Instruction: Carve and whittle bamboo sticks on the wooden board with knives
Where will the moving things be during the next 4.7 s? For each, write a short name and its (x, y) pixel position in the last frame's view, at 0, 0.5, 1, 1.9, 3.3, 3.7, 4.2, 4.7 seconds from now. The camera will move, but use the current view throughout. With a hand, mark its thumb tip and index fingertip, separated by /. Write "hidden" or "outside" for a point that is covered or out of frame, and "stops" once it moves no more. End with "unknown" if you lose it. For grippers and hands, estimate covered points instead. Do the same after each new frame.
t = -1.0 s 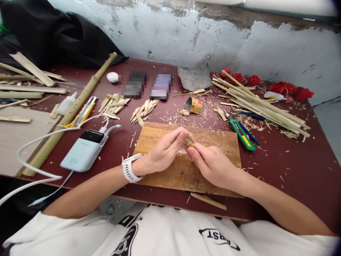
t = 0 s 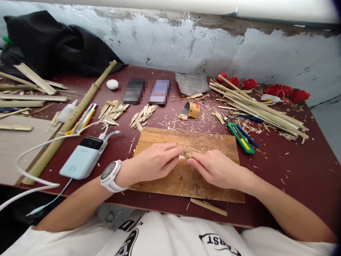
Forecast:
short bamboo piece: (185, 153) (176, 135) (184, 144) (183, 148) (190, 147) (190, 146) (189, 150) (187, 147)
long flat bamboo strip: (192, 153) (209, 133) stops
left hand: (174, 153)/(181, 151) (172, 137)/(174, 133) (181, 151)/(184, 143) (182, 152)/(184, 150) (187, 155)/(182, 157) (186, 155)/(183, 148) (186, 160)/(182, 154) (185, 156)/(184, 147)
right hand: (191, 161)/(199, 168) (203, 134)/(208, 128) (192, 147)/(189, 146) (194, 152)/(185, 151) (192, 151)/(188, 141) (193, 150)/(188, 139) (192, 152)/(188, 141) (190, 146)/(192, 148)

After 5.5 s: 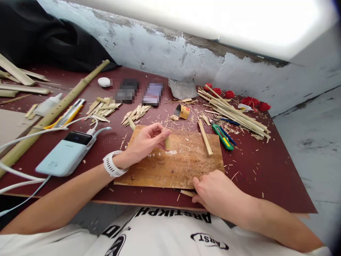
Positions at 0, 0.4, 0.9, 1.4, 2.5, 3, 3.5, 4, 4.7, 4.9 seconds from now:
green utility knife: (223, 137) (223, 137) (223, 137) hidden (232, 128) (217, 140) (197, 142) (188, 147) (191, 146) (203, 135)
short bamboo piece: (167, 142) (169, 142) (173, 137) (173, 138) (176, 139) (176, 140) (171, 133) (173, 136) (173, 138) (176, 144)
long flat bamboo strip: (205, 137) (205, 137) (205, 137) (203, 117) (199, 120) stops
wooden-handled carving knife: (191, 194) (191, 205) (201, 147) (206, 123) (198, 128) stops
left hand: (173, 133)/(165, 138) (174, 138)/(167, 136) (174, 145)/(172, 135) (174, 144)/(174, 136) (176, 144)/(177, 140) (176, 144)/(177, 141) (171, 136)/(171, 137) (171, 137)/(169, 143) (172, 140)/(168, 146) (173, 144)/(171, 148)
right hand: (195, 198)/(202, 193) (202, 205)/(204, 211) (205, 150)/(206, 149) (215, 129)/(215, 128) (233, 133)/(231, 131) (218, 136)/(212, 137) (198, 150)/(195, 132) (192, 156)/(186, 141) (200, 147)/(199, 133) (205, 141)/(210, 124)

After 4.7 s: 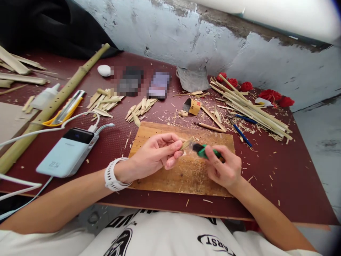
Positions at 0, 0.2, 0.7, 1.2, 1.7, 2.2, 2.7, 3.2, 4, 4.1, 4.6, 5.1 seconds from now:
green utility knife: (205, 151) (221, 139) (212, 147) (201, 155) (200, 155) (201, 157) (199, 157) (200, 154) (212, 145) (210, 149) (204, 155) (203, 156)
short bamboo piece: (186, 144) (190, 151) (189, 142) (186, 139) (187, 140) (188, 143) (189, 141) (189, 140) (185, 137) (186, 139) (189, 142) (189, 144)
left hand: (186, 148)/(181, 152) (187, 151)/(184, 155) (184, 144)/(180, 144) (184, 141)/(182, 140) (187, 145)/(182, 147) (183, 149)/(183, 150) (184, 146)/(182, 149) (187, 143)/(181, 148) (184, 142)/(178, 143) (184, 145)/(178, 143) (186, 152)/(187, 146) (181, 152)/(185, 153)
right hand: (214, 151)/(219, 138) (221, 145)/(232, 127) (211, 155)/(215, 137) (202, 161)/(201, 147) (202, 162)/(200, 146) (202, 165)/(200, 149) (203, 167)/(200, 149) (201, 162)/(201, 147) (209, 152)/(213, 132) (208, 156)/(210, 137) (204, 163)/(204, 145) (203, 166)/(203, 147)

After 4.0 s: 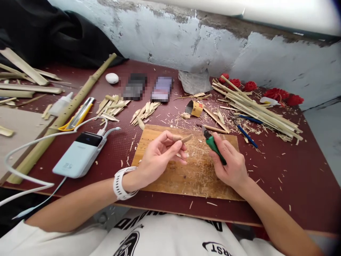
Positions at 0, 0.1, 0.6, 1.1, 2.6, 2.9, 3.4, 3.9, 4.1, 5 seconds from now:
green utility knife: (214, 146) (211, 150) (205, 156) (203, 157) (205, 153) (206, 154) (201, 158) (201, 156) (202, 153) (204, 157)
short bamboo piece: (186, 139) (188, 141) (191, 143) (190, 146) (190, 143) (188, 140) (190, 143) (190, 141) (189, 140) (191, 144)
left hand: (185, 144)/(180, 145) (186, 146)/(180, 145) (188, 153)/(189, 148) (183, 154)/(186, 154) (184, 148)/(188, 147) (184, 144)/(184, 146) (186, 148)/(184, 150) (190, 145)/(182, 150) (189, 145)/(181, 148) (186, 152)/(186, 149)
right hand: (212, 153)/(215, 133) (210, 157)/(212, 138) (207, 165)/(205, 146) (205, 168)/(205, 149) (208, 162)/(208, 143) (209, 164)/(210, 145) (205, 166)/(202, 149) (204, 164)/(201, 149) (211, 153)/(213, 137) (206, 167)/(205, 145)

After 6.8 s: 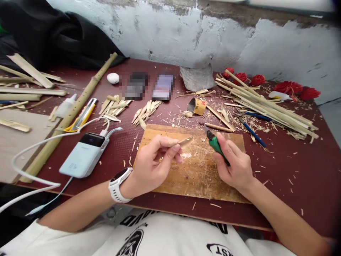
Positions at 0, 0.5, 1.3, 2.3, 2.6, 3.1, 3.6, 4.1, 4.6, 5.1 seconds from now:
green utility knife: (216, 145) (204, 159) (218, 149) (205, 158) (205, 159) (206, 159) (205, 159) (203, 160) (204, 162) (204, 154)
short bamboo piece: (185, 142) (190, 145) (188, 143) (191, 143) (190, 142) (192, 142) (191, 142) (190, 143) (192, 146) (190, 140)
left hand: (177, 150)/(178, 148) (179, 156)/(185, 154) (182, 148)/(180, 149) (187, 149)/(188, 148) (188, 150)/(187, 148) (188, 147)/(189, 154) (188, 147)/(187, 160) (187, 145)/(183, 157) (189, 149)/(183, 160) (189, 144)/(185, 154)
right hand: (215, 156)/(219, 136) (208, 169)/(206, 149) (217, 159)/(222, 140) (209, 168)/(205, 149) (209, 167)/(205, 148) (209, 167)/(206, 148) (208, 167)/(205, 149) (206, 169)/(202, 150) (207, 169)/(204, 152) (207, 162)/(205, 145)

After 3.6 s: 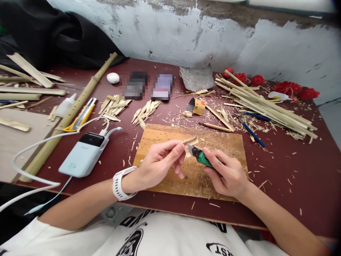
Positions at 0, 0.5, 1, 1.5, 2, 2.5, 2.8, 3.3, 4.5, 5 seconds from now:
green utility knife: (204, 159) (202, 159) (203, 162) (204, 153) (213, 139) (225, 142) (224, 151) (225, 149) (227, 150) (227, 146)
short bamboo piece: (190, 142) (189, 143) (191, 145) (189, 140) (187, 138) (196, 148) (202, 163) (202, 160) (206, 160) (204, 151)
left hand: (187, 146)/(186, 159) (186, 144)/(183, 156) (188, 148)/(182, 159) (188, 144)/(184, 153) (187, 143)/(179, 153) (192, 155)/(186, 164) (199, 168)/(189, 176) (192, 167)/(195, 168) (189, 170)/(203, 167) (196, 163)/(197, 159)
right hand: (207, 167)/(204, 148) (205, 168)/(201, 150) (206, 169)/(203, 151) (206, 161)/(205, 144) (221, 148)/(225, 128) (218, 151)/(222, 130) (208, 162)/(210, 143) (210, 158)/(211, 142) (210, 159)/(213, 141) (211, 150)/(216, 138)

